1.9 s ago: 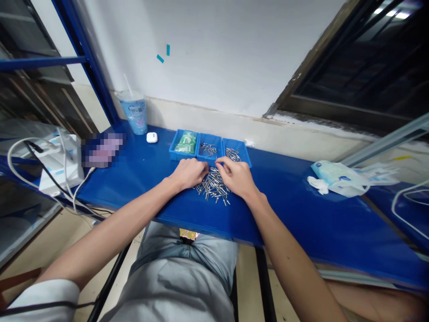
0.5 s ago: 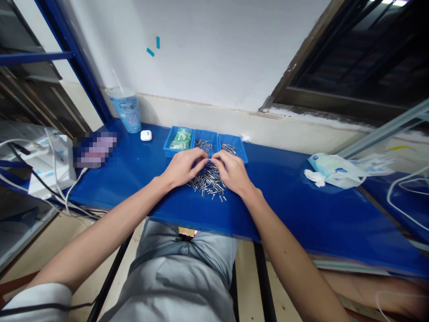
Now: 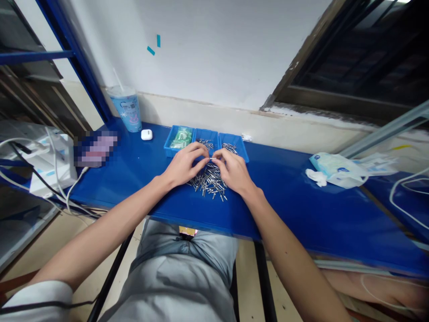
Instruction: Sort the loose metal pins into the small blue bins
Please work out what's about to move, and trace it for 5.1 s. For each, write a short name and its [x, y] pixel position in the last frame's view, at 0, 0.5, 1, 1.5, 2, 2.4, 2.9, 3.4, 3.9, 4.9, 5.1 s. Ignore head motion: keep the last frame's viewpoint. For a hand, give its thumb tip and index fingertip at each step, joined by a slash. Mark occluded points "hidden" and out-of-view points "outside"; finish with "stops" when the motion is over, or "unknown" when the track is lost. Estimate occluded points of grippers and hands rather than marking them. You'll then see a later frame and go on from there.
silver metal pin: [210, 158] [210, 158] [210, 159] [210, 159] [209, 159] [209, 159] [209, 159] [209, 159] [209, 158] [240, 140] [254, 134]
left hand: [209, 159]/[209, 161] [208, 159]/[209, 161] [207, 159]/[209, 161] [208, 159]/[208, 160] [207, 159]/[208, 161] [207, 159]/[208, 161] [208, 160]/[208, 160] [207, 159]/[208, 161] [208, 159]/[208, 160] [203, 151]/[201, 153] [202, 149]/[201, 151]
right hand: [214, 159]/[211, 160] [214, 158]/[212, 163] [212, 160]/[210, 164] [211, 160]/[210, 164] [211, 161]/[210, 165] [211, 161]/[210, 165] [211, 161]/[209, 161] [213, 160]/[210, 162] [213, 159]/[210, 162] [245, 143]/[236, 148] [265, 138]/[256, 140]

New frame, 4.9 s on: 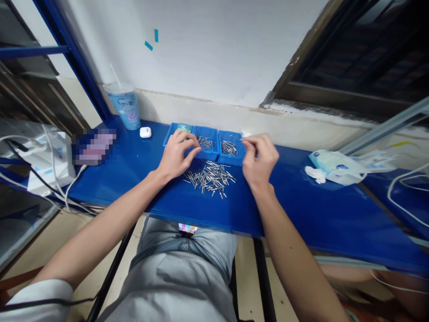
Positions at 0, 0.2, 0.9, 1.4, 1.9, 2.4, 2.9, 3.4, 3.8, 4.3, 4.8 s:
silver metal pin: [240, 137] [254, 131] hidden hidden hidden hidden hidden hidden hidden hidden hidden
silver metal pin: hidden hidden hidden [209, 160] [210, 157] [210, 157] [210, 157] [210, 157] [210, 157] [210, 158] [245, 133]
left hand: [203, 148]/[201, 151] [202, 146]/[200, 149] [201, 163]/[203, 161] [204, 161]/[203, 161] [207, 158]/[206, 158] [208, 159]/[208, 162] [207, 159]/[207, 161] [207, 159]/[207, 162] [207, 159]/[207, 162] [207, 159]/[207, 161] [204, 165]/[203, 166]
right hand: [244, 140]/[236, 145] [265, 134]/[256, 137] [240, 140]/[240, 132] [214, 157]/[211, 156] [215, 156]/[212, 159] [213, 158]/[210, 158] [213, 158]/[211, 159] [212, 160]/[210, 157] [211, 160]/[210, 156] [213, 157]/[211, 160] [251, 138]/[245, 136]

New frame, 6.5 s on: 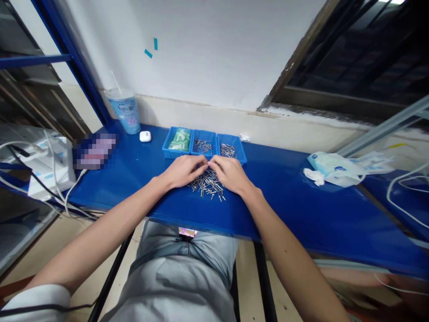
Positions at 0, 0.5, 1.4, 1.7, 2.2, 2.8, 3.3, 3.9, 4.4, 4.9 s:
silver metal pin: [208, 163] [208, 162] [226, 145] [239, 139] hidden hidden hidden hidden hidden hidden
silver metal pin: hidden hidden hidden hidden [206, 166] [208, 163] [208, 161] [210, 159] [249, 133] hidden
left hand: [206, 167]/[207, 169] [206, 164]/[205, 167] [205, 167]/[204, 169] [204, 175]/[205, 176] [205, 166]/[204, 167] [206, 165]/[206, 168] [207, 164]/[205, 166] [206, 161]/[205, 163] [200, 170]/[201, 172] [200, 168]/[199, 169]
right hand: [210, 162]/[210, 170] [210, 162]/[209, 166] [233, 147]/[228, 149] [239, 143]/[238, 142] [208, 167]/[209, 169] [211, 163]/[205, 159] [212, 161]/[207, 161] [215, 157]/[212, 161] [254, 140]/[250, 139] [209, 166]/[209, 168]

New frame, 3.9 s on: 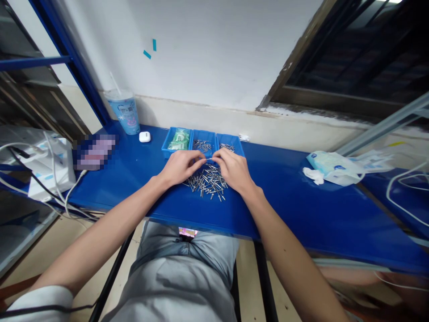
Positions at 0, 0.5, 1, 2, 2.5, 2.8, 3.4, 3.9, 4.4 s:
silver metal pin: [209, 159] [248, 132] hidden hidden hidden hidden hidden hidden hidden
silver metal pin: hidden hidden [205, 167] [206, 163] [223, 146] [242, 135] hidden hidden hidden
left hand: [205, 161]/[205, 164] [200, 171]/[201, 172] [199, 168]/[199, 170] [205, 165]/[204, 168] [202, 166]/[201, 168] [200, 173]/[200, 173] [201, 175]/[201, 175] stops
right hand: [214, 157]/[212, 161] [253, 140]/[249, 139] [209, 166]/[209, 168] [208, 165]/[206, 165] [229, 148]/[224, 150] [248, 141]/[245, 140] [207, 169]/[207, 171] stops

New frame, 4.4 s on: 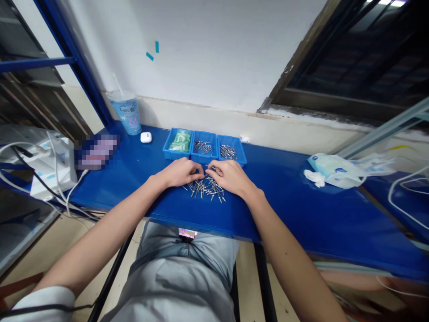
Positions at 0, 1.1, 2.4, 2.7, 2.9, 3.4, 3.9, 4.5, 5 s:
silver metal pin: [205, 171] [206, 166] [208, 163] [207, 165] [207, 164] [207, 165] [208, 165] [210, 162] [240, 139]
left hand: [201, 176]/[201, 177] [205, 167]/[202, 171] [206, 166]/[205, 169] [206, 167]/[206, 170] [206, 167]/[205, 169] [206, 167]/[205, 170] [207, 167]/[206, 170] [207, 163]/[206, 167] [204, 170]/[202, 172]
right hand: [207, 171]/[208, 173] [208, 167]/[207, 169] [210, 162]/[208, 165] [209, 163]/[209, 167] [208, 164]/[208, 166] [209, 165]/[207, 165] [211, 164]/[208, 165] [216, 159]/[213, 165] [243, 144]/[240, 145]

